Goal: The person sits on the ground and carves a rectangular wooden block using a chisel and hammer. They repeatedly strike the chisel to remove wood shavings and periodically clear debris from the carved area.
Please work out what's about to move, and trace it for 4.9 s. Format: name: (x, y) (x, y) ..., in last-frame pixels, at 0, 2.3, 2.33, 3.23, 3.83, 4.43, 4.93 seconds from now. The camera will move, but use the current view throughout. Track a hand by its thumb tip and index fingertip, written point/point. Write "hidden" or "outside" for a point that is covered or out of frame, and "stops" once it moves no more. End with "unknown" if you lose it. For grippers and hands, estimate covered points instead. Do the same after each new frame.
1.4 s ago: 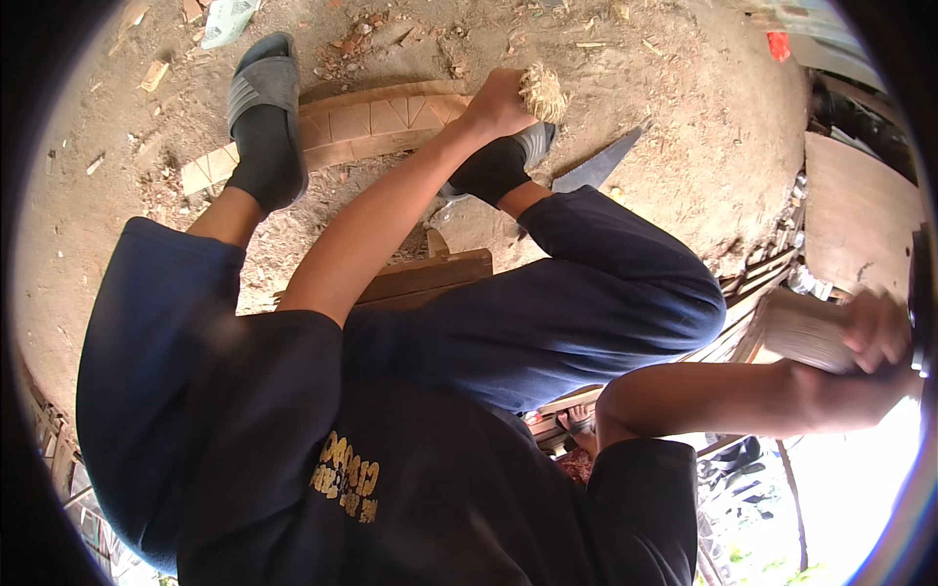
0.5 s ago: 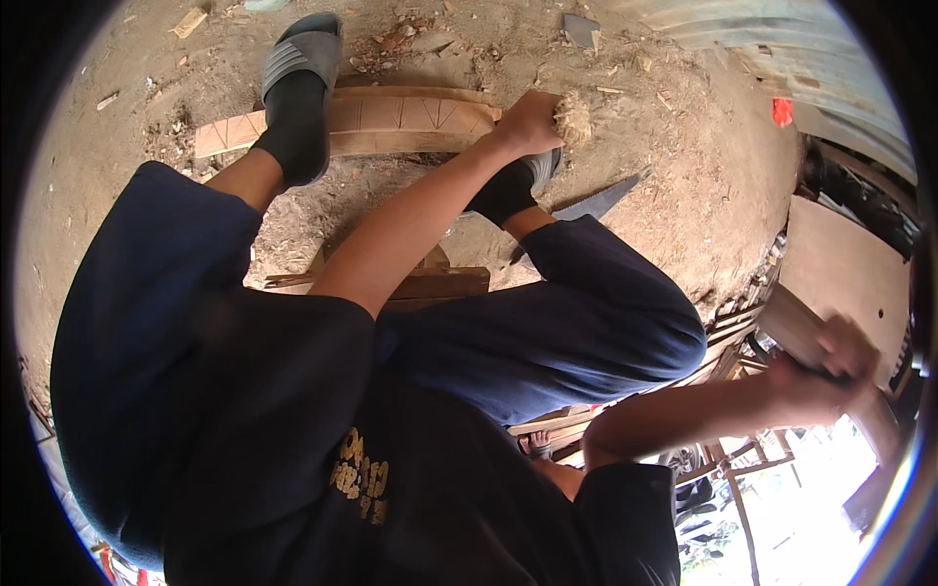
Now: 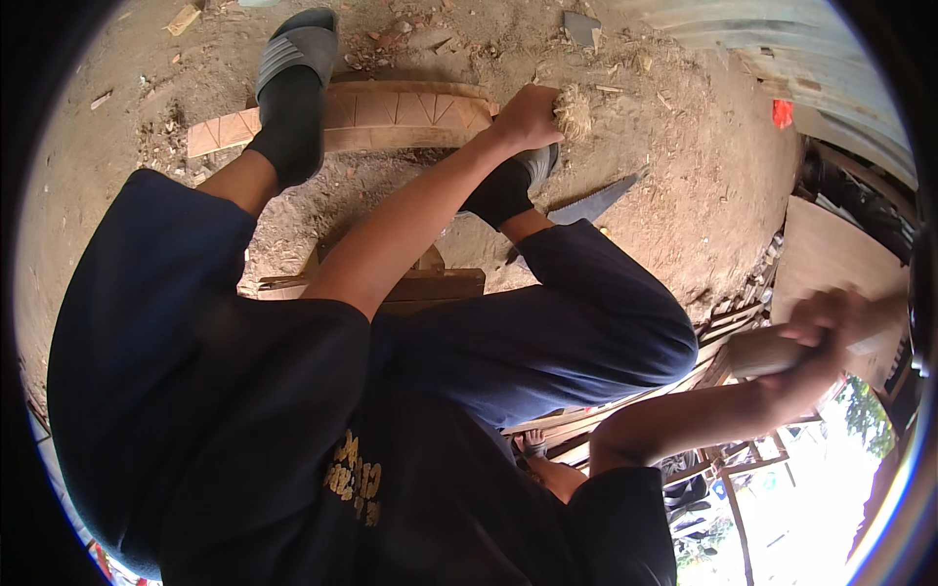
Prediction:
chisel with frayed wooden handle: (567, 113) (536, 81) (537, 75) (573, 112) (516, 109) stops
hatchet-style hammer with wooden handle: (868, 319) (589, 165) (587, 162) (584, 159) (600, 159) (648, 135) (639, 132)
left hand: (564, 124)/(558, 110) (577, 70)/(570, 66) (577, 63)/(571, 59) (581, 128)/(568, 117) (586, 120)/(573, 112) (592, 117)/(577, 110) (584, 116)/(572, 106)
right hand: (836, 293)/(819, 306) (571, 168)/(570, 175) (568, 166)/(566, 174) (571, 155)/(567, 163) (596, 162)/(587, 172) (641, 146)/(634, 161) (642, 139)/(633, 158)

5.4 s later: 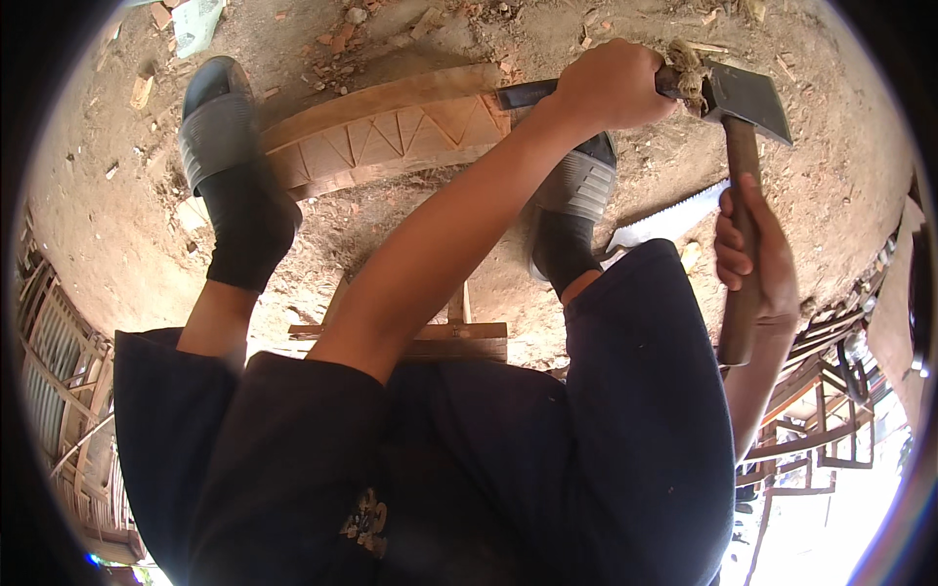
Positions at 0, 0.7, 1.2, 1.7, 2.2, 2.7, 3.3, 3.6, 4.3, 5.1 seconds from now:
chisel with frayed wooden handle: (557, 91) (553, 91) (552, 91) (548, 95) (537, 94) (522, 96) (559, 130) (551, 131) (551, 127) (556, 138)
hatchet-style hammer with wooden handle: (743, 164) (768, 145) (754, 159) (743, 155) (723, 150) (705, 135) (684, 204) (686, 206) (796, 240) (717, 215)
left hand: (667, 103)/(649, 84) (651, 100)/(634, 82) (650, 102)/(635, 82) (644, 102)/(628, 83) (630, 97)/(614, 81) (622, 91)/(600, 80) (677, 137)/(655, 125) (669, 147)/(649, 135) (660, 158)/(642, 133) (654, 163)/(645, 144)
right hand: (743, 174)/(728, 207) (770, 151)/(751, 169) (756, 169)/(738, 191) (748, 163)/(730, 188) (722, 151)/(711, 182) (700, 152)/(693, 175) (680, 217)/(667, 228) (680, 219)/(666, 225) (785, 257)/(757, 257) (717, 236)/(688, 244)

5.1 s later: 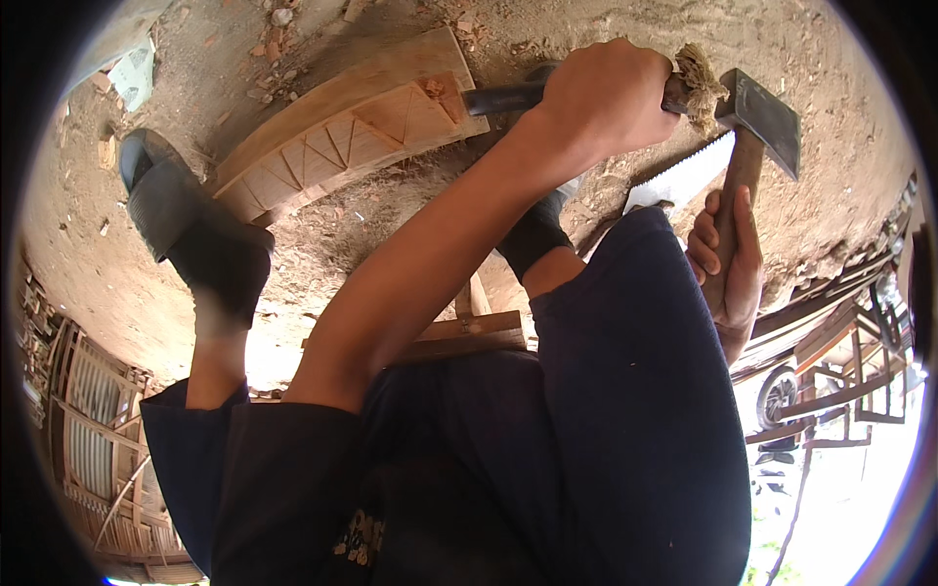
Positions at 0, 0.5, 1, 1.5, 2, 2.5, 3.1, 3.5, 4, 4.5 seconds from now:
chisel with frayed wooden handle: (539, 95) (533, 100) (536, 96) (529, 92) (522, 98) (507, 97) (226, 75) (319, 133) (338, 120) (431, 22)
hatchet-style hammer with wooden handle: (744, 167) (718, 161) (750, 160) (717, 161) (704, 164) (713, 155) (684, 162) (663, 153) stops
curved wooden block with zigzag cuts: (346, 129) (346, 129) (346, 129) (346, 129) (346, 129) (346, 129) (346, 129) (356, 110) (386, 92) (419, 125)
left hand: (661, 109)/(647, 87) (650, 115)/(631, 94) (639, 112)/(621, 96) (621, 108)/(613, 91) (618, 109)/(606, 92) (620, 103)/(607, 86) (291, 79)/(233, 79) (360, 151)/(315, 120) (379, 144)/(335, 122) (447, 76)/(414, 36)
right hand: (747, 193)/(713, 204) (719, 176)/(687, 191) (730, 176)/(722, 184) (685, 206)/(686, 205) (688, 210)/(696, 214) (686, 215)/(692, 218) (665, 175)/(665, 182) (633, 165)/(637, 174) (624, 159)/(623, 172) (625, 161)/(624, 173)

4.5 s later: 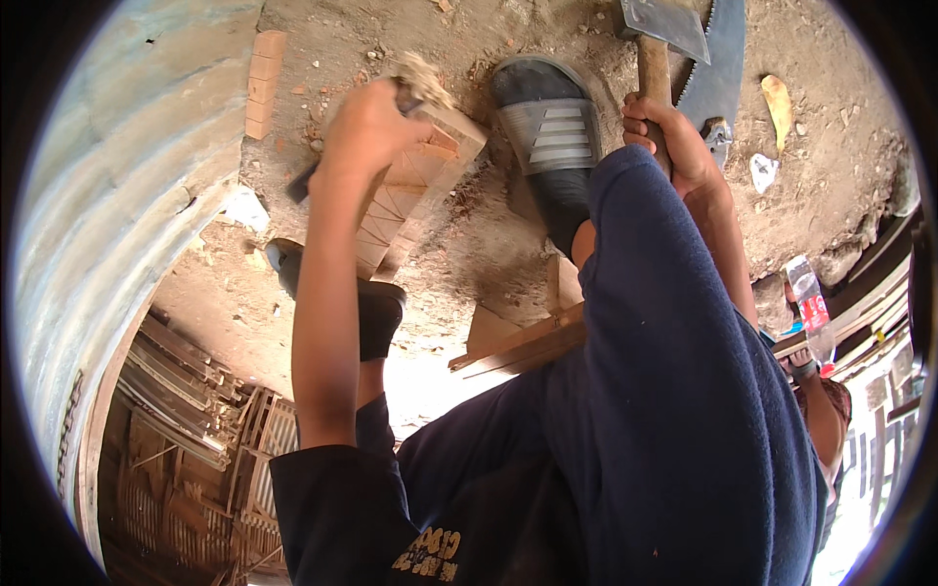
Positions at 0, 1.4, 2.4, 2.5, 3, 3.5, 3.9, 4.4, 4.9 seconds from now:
chisel with frayed wooden handle: (399, 100) (424, 66) (445, 59) (432, 71) (437, 87) (440, 102) (433, 109) (439, 114) (436, 134)
hatchet-style hammer with wooden handle: (655, 73) (655, 72) hidden outside outside outside outside (617, 4) (607, 24)
left hand: (436, 127)/(400, 113) outside outside outside/(442, 6) outside/(449, 12) outside/(465, 15) (466, 3)/(463, 11) (474, 10)/(471, 25) (472, 18)/(467, 34)

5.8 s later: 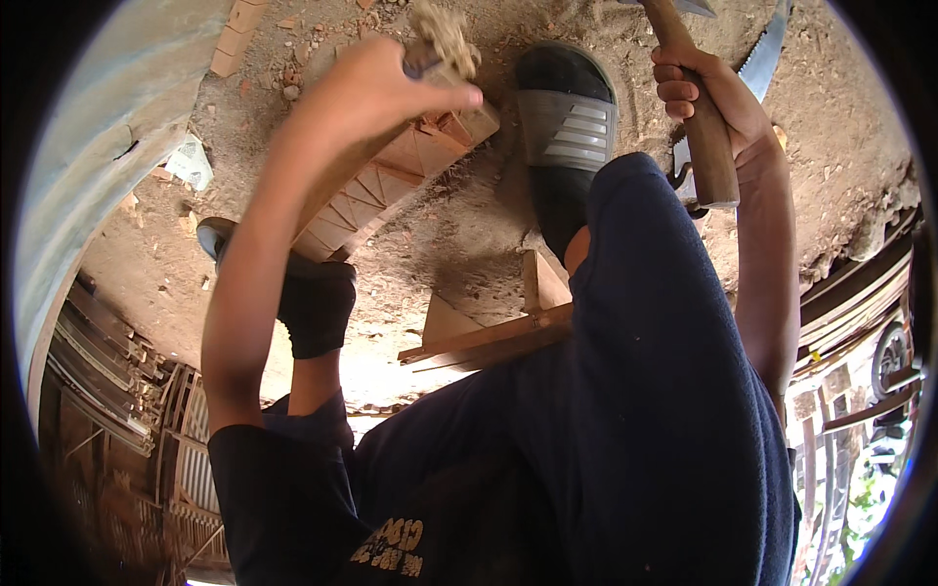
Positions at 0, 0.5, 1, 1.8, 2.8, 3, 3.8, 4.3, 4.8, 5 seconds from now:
chisel with frayed wooden handle: (422, 59) (346, 35) (373, 187) (503, 30) (552, 61) (549, 53) (543, 48) (538, 45) (523, 49) (548, 52)
hatchet-style hammer with wooden handle: (677, 47) (669, 52) (654, 47) (687, 64) (710, 89) (711, 85) (767, 69) (764, 55) (762, 57) (799, 57)
curved wooden block with zigzag cuts: (387, 170) (391, 154) (378, 147) (375, 160) stops
left hand: (458, 112)/(399, 99) (388, 50)/(339, 69) (389, 199)/(364, 146) (666, 7)/(631, 5) (646, 45)/(621, 40) (640, 28)/(620, 28) (625, 26)/(615, 25) (610, 19)/(607, 17) (595, 19)/(591, 18) (636, 23)/(624, 18)
right hand: (657, 44)/(668, 58) (647, 58)/(654, 69) (636, 72)/(643, 83) (674, 56)/(668, 69) (703, 101)/(697, 108) (707, 100)/(701, 109) (761, 109)/(758, 101) (760, 95)/(760, 88) (751, 101)/(755, 95) (785, 85)/(784, 81)

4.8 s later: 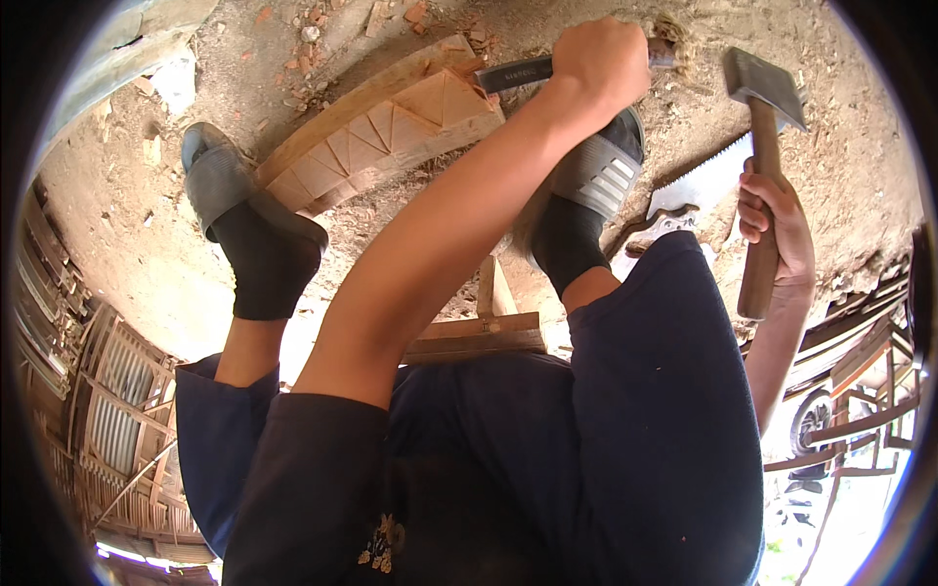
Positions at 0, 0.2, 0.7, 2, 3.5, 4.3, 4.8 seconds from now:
chisel with frayed wooden handle: (548, 69) (573, 79) (558, 73) (553, 64) (531, 70) (365, 35) (367, 118)
hatchet-style hammer with wooden handle: (765, 144) (797, 151) (766, 141) (752, 141) (732, 127) (716, 110) (696, 109)
curved wooden block with zigzag cuts: (378, 126) (378, 126) (378, 126) (378, 126) (378, 126) (378, 126) (419, 106)
left hand: (625, 65)/(621, 63) (664, 81)/(654, 73) (652, 73)/(640, 62) (634, 66)/(628, 62) (604, 67)/(604, 64) outside (412, 140)/(371, 113)
right hand: (742, 176)/(747, 171) (776, 170)/(775, 166) (749, 168)/(748, 165) (737, 185)/(739, 179) (721, 162)/(723, 160) (694, 115)/(700, 121) (669, 110)/(675, 124)

